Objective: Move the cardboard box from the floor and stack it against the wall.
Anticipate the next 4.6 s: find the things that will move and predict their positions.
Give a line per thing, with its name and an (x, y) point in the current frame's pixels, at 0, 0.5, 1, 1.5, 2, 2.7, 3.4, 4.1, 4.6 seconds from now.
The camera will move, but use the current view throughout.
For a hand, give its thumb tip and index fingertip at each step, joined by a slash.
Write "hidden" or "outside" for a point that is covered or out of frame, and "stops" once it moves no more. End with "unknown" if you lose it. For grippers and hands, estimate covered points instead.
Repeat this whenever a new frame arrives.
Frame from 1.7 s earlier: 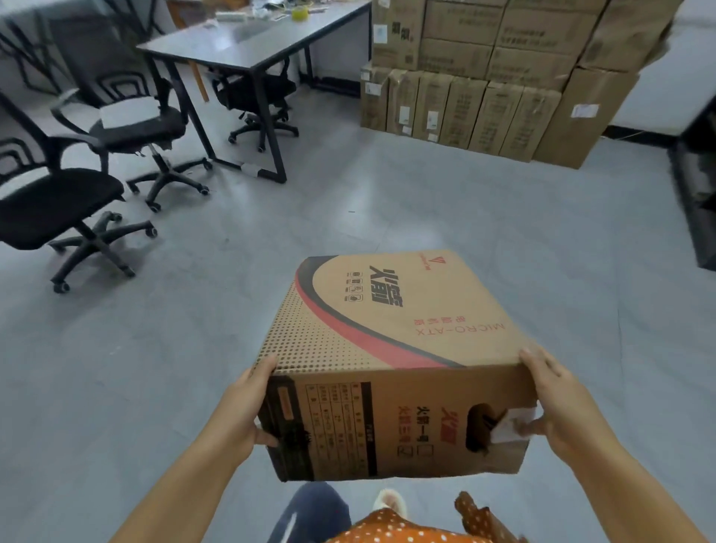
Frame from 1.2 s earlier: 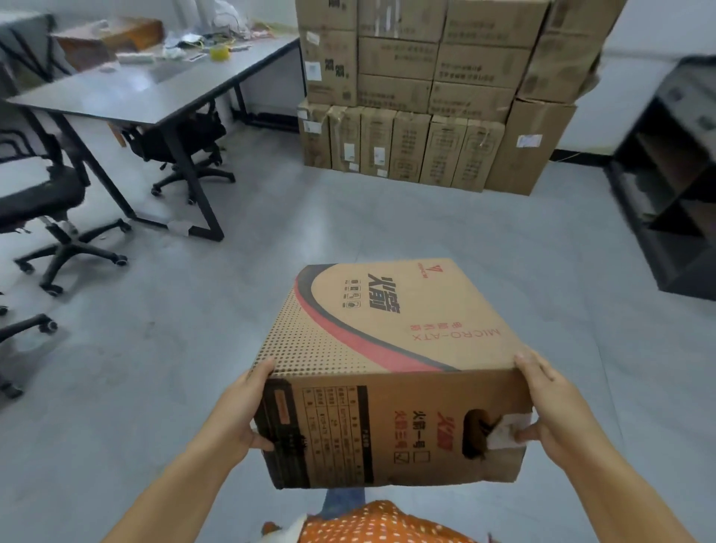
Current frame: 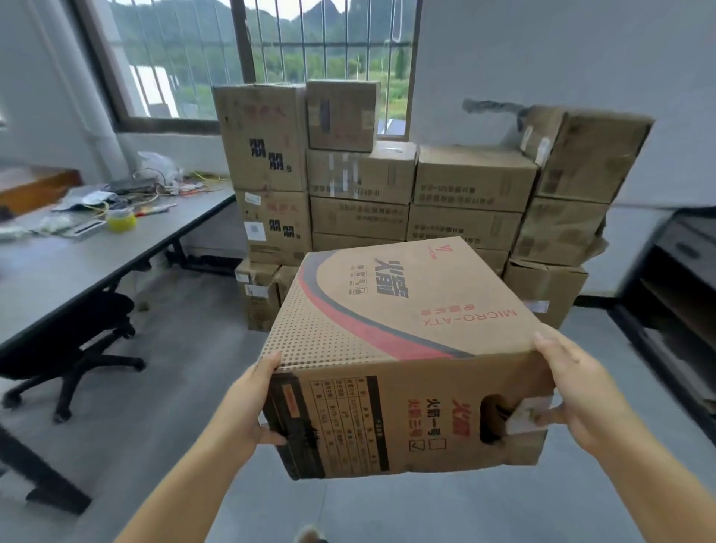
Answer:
brown Micro-ATX cardboard box with white label at handle: (407, 356) (400, 139) (419, 88) (418, 95) (421, 104) (418, 114) (402, 102) hidden hidden
left hand: (274, 352)/(287, 359) (313, 130)/(320, 138) (357, 81)/(360, 88) (371, 89)/(373, 94) (381, 93)/(377, 95) (387, 121)/(379, 106) (383, 139)/(390, 133) (380, 234)/(390, 230) (281, 306)/(279, 307)
right hand: (540, 331)/(529, 316) (495, 125)/(497, 123) (489, 67)/(496, 64) (470, 81)/(475, 80) (468, 94)/(470, 96) (458, 107)/(460, 107) (433, 147)/(441, 140) (366, 267)/(381, 267) (182, 331)/(183, 336)

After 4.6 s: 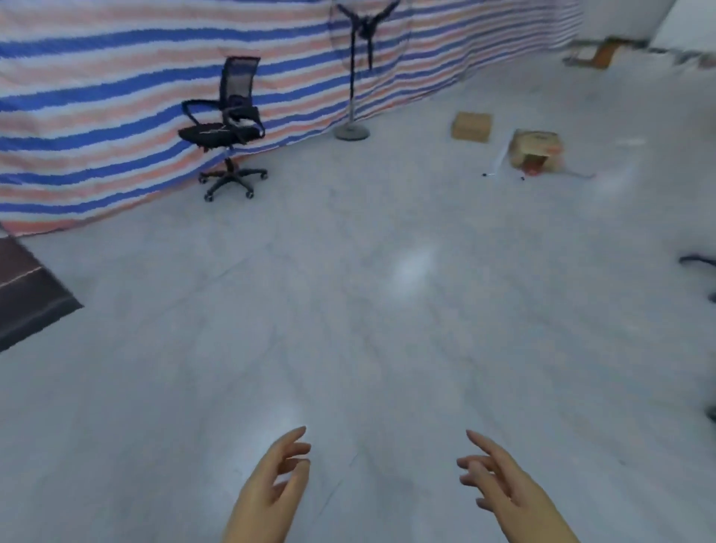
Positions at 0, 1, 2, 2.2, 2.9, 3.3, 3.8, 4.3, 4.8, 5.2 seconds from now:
left hand: (305, 468)/(314, 434) (439, 249)/(450, 237) (558, 169)/(565, 163) (557, 140)/(565, 134) (599, 106)/(606, 102) (607, 103)/(611, 101) (616, 84)/(622, 80) (642, 75)/(647, 70) (629, 68)/(631, 64) (611, 70)/(609, 67)
right hand: (466, 464)/(460, 437) (544, 273)/(542, 263) (629, 186)/(627, 182) (628, 158)/(627, 156) (666, 122)/(664, 119) (663, 114)/(661, 112) (665, 91)/(665, 91) (687, 74)/(686, 72) (670, 66)/(668, 64) (638, 67)/(635, 67)

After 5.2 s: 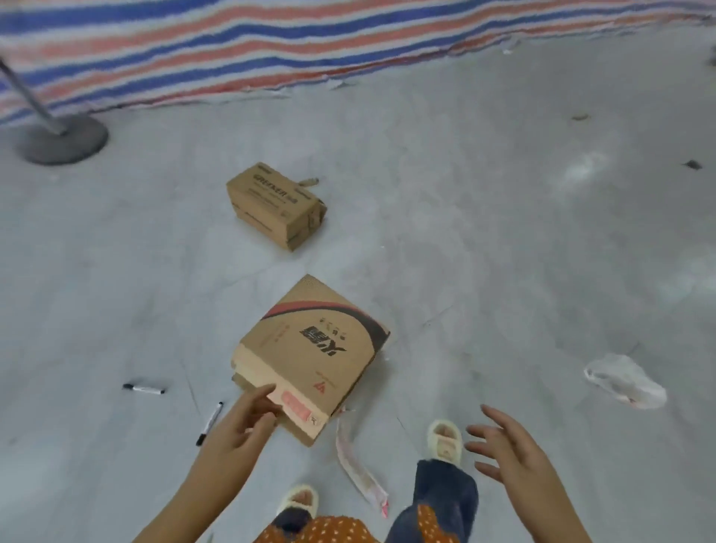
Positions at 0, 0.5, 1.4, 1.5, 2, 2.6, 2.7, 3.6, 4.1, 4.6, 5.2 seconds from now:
brown cardboard box with red-black stripe and dangling tape: (311, 353) (311, 353) (311, 334) (307, 335) (254, 346) (161, 539) outside outside hidden hidden hidden
left hand: (270, 417)/(281, 390) (331, 379)/(324, 377) (286, 396)/(289, 395) (276, 397)/(279, 399) (189, 471)/(197, 472) outside outside unknown
right hand: (485, 429)/(475, 408) (427, 309)/(419, 308) (355, 300)/(351, 304) (349, 292)/(346, 299) (329, 265)/(317, 271) (221, 362)/(222, 388) (178, 431)/(180, 460) unknown

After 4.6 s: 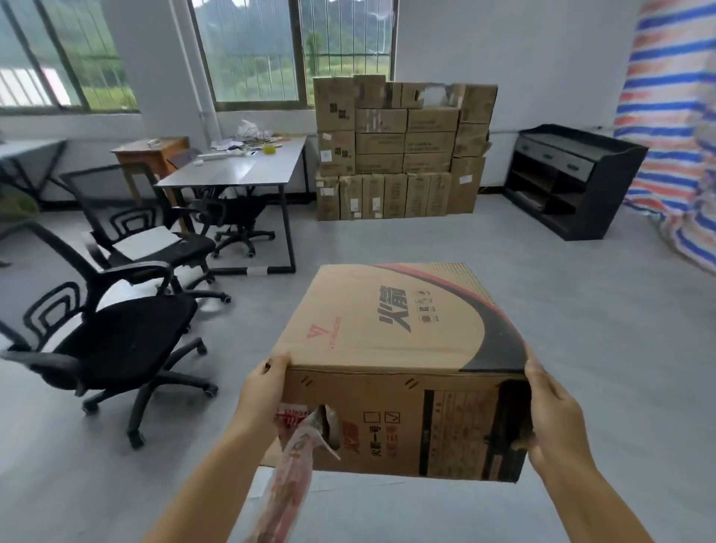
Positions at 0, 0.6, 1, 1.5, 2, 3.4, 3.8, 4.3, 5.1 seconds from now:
brown cardboard box with red-black stripe and dangling tape: (403, 367) (425, 235) (439, 178) (439, 131) (451, 104) (429, 47) (420, 47) (410, 67) (409, 68)
left hand: (283, 351)/(295, 362) (355, 232)/(362, 238) (382, 182)/(387, 185) (397, 133)/(401, 135) (415, 107)/(418, 108) (405, 54)/(407, 54) (398, 53)/(401, 52) (392, 58)/(390, 56) (392, 66)/(387, 61)
right hand: (528, 358)/(511, 361) (496, 225)/(486, 232) (494, 173)/(486, 178) (482, 129)/(474, 132) (487, 99)/(484, 99) (452, 45)/(449, 47) (441, 45)/(438, 47) (427, 57)/(426, 56) (425, 72)/(426, 70)

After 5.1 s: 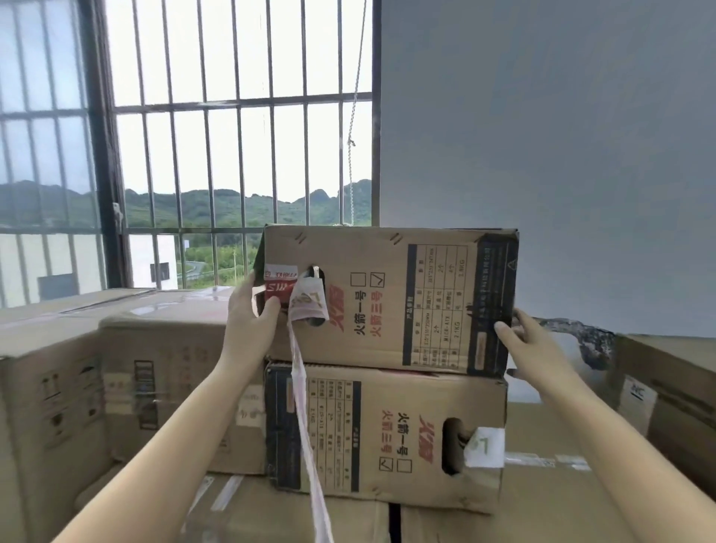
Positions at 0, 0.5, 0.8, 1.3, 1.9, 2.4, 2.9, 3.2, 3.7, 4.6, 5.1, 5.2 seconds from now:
left hand: (274, 294)/(255, 265) (292, 444)/(304, 402) outside outside unknown
right hand: (495, 322)/(499, 305) (494, 463)/(497, 403) outside unknown

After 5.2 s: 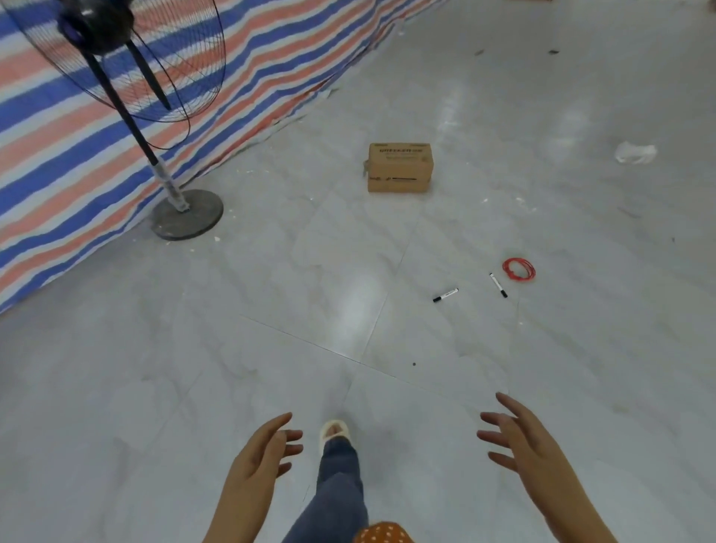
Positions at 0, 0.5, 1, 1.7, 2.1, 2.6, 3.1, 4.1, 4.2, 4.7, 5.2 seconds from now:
small GREENER cardboard box: (399, 167) (399, 167) (399, 167) (399, 167) (399, 167) (399, 167) (394, 167) (386, 88) (380, 81) (352, 81) (326, 106)
left hand: (279, 432)/(296, 418) (326, 186)/(337, 183) (380, 114)/(387, 113) (409, 52)/(413, 52) (395, 48)/(397, 48) (415, 102)/(415, 106) (416, 162)/(419, 171) (402, 75)/(398, 78) (400, 63)/(396, 67) (386, 48)/(380, 55) (367, 72)/(362, 77)
right hand: (500, 416)/(493, 393) (465, 204)/(464, 198) (482, 123)/(481, 123) (480, 48)/(478, 49) (458, 34)/(455, 36) (433, 79)/(429, 85) (416, 145)/(412, 149) (394, 51)/(387, 61) (388, 41)/(380, 51) (353, 33)/(343, 46) (309, 57)/(302, 70)

